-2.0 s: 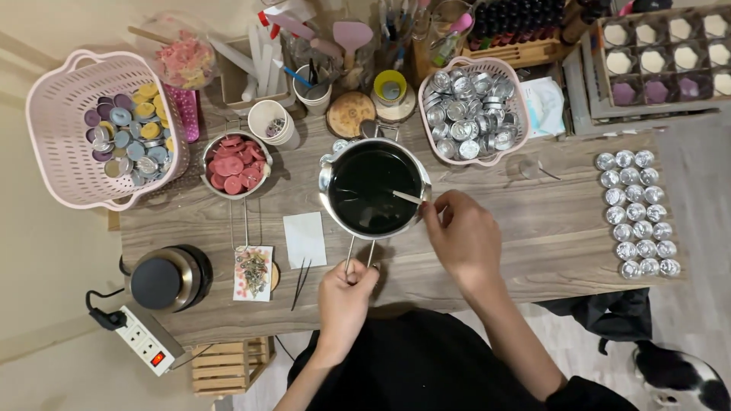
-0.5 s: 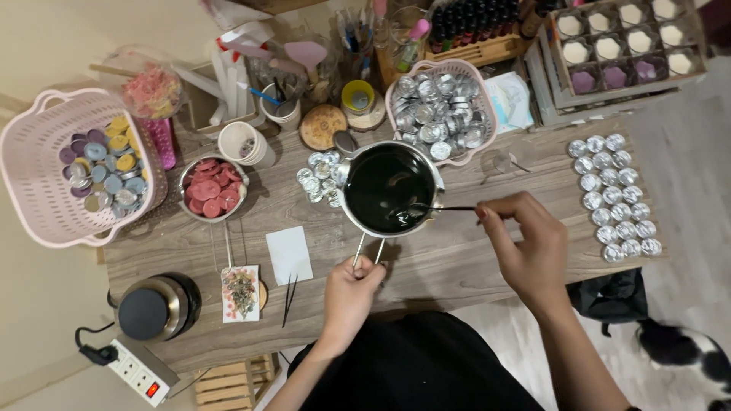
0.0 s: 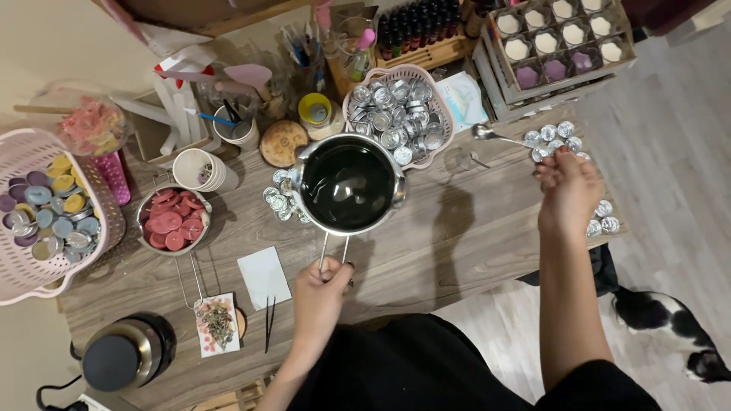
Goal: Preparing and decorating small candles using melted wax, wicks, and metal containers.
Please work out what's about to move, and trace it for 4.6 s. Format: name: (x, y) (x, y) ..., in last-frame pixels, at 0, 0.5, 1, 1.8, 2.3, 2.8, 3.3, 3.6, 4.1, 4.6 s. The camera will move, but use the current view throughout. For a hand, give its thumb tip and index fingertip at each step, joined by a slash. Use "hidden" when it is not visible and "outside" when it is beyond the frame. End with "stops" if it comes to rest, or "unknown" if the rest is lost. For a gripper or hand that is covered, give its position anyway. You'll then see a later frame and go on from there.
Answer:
steel pot of dark melted wax: (347, 184) (255, 196) (83, 338) outside outside outside outside outside (30, 374) (89, 331)
long metal stirring spoon: (505, 138) (496, 164) (440, 170) stops
steel pot of red wax pieces: (174, 219) (174, 219) (174, 219) (174, 219) (184, 251) (32, 388) stops
short metal spoon: (316, 168) (316, 168) (316, 168) (316, 168) (316, 168) (316, 168) (316, 168) (316, 168) (316, 161) (224, 265)
left hand: (349, 265)/(344, 285) (285, 279)/(283, 298) (163, 402)/outside outside outside outside outside outside outside (178, 404)/outside
right hand: (563, 151)/(559, 154) (532, 157)/(525, 154) (340, 196)/(349, 177) (235, 244)/(234, 245) (245, 264)/(243, 275) (168, 354)/(173, 380) (174, 359)/(169, 373) (281, 288)/(284, 287) (347, 166)/(356, 161) (278, 264)/(280, 257)

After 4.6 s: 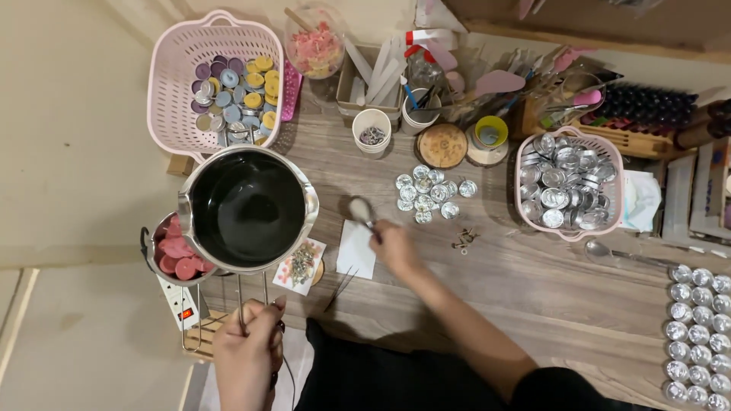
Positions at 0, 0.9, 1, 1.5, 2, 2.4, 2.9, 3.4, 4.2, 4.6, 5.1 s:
steel pot of dark melted wax: (247, 209) (282, 215) (284, 214) (313, 219) (273, 238) (246, 250) (237, 250) (293, 247) (533, 265) (621, 273) (669, 301)
short metal spoon: (365, 217) (382, 229) (382, 229) (382, 229) (356, 212) (366, 183) (380, 182) stops
speckled round wooden coaster: (442, 145) (453, 143) (456, 147) (564, 296) (573, 286) (573, 286) (573, 286) (573, 286) (573, 286) (573, 286) hidden
white paper napkin: (356, 250) (356, 250) (356, 250) (356, 250) (356, 250) (356, 250) (366, 221) (531, 269) (603, 314) (655, 289) hidden
left hand: (275, 307)/(269, 325) (300, 315)/(297, 338) (300, 315)/(296, 338) (306, 319)/(295, 339) (282, 340)/(273, 365) (267, 346)/(254, 374) (260, 351)/(258, 363) (284, 346)/(281, 361) (497, 359)/(496, 379) (578, 365)/(575, 386) (609, 349)/(602, 355)
right hand: (372, 238)/(376, 233) (434, 156)/(478, 139) (438, 165)/(487, 142) (531, 295)/(586, 298) (376, 225)/(385, 214) (388, 196)/(395, 188) (382, 211)/(386, 207) (543, 270)/(564, 271) (552, 315)/(596, 291) (608, 304)/(646, 276) (718, 382)/outside

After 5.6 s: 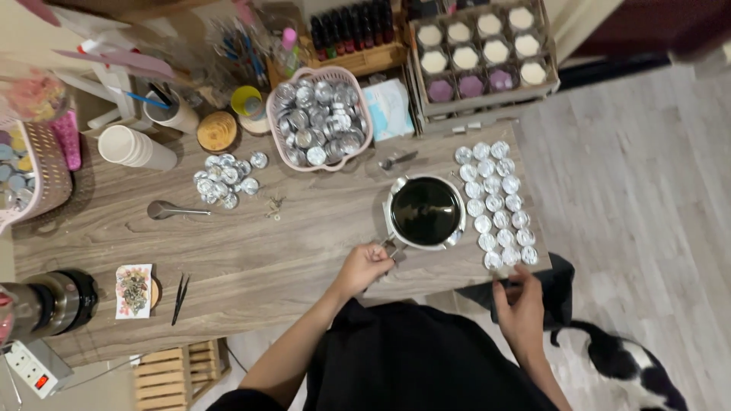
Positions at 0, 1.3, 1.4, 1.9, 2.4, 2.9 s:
steel pot of dark melted wax: (425, 211) hidden hidden (430, 195) stops
black tweezers: (180, 298) (180, 298) (178, 280) (221, 299) (389, 312) (412, 298)
floral napkin holding wick tabs: (134, 291) (134, 291) (126, 260) (171, 266) (271, 254) (380, 260)
small wooden coaster: (154, 292) (154, 292) (149, 264) (193, 270) (290, 261) (398, 270)
left hand: (391, 261)/(384, 265) (100, 280)/(118, 271) (93, 272)/(119, 262) (136, 260)/(170, 263) (233, 239)/(259, 245) (339, 239)/(359, 249)
right hand: (497, 285)/(519, 268) (177, 280)/(168, 271) (187, 279)/(184, 272) (221, 314)/(224, 305) (381, 324)/(382, 323) (397, 294)/(400, 279)

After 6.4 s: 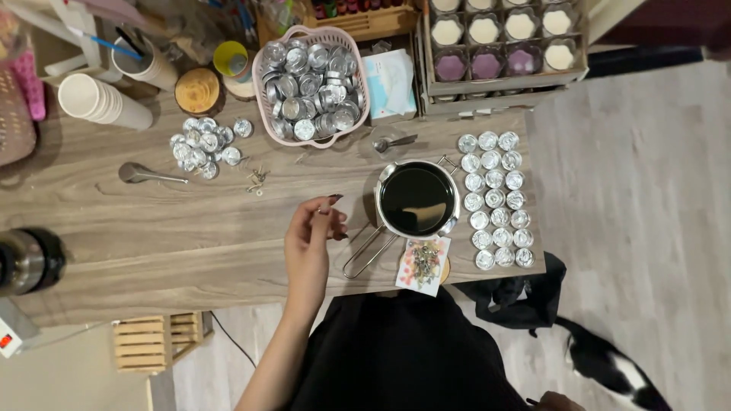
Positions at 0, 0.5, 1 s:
left hand: (327, 209)/(336, 202) (312, 240)/(318, 230) (366, 309)/(366, 295)

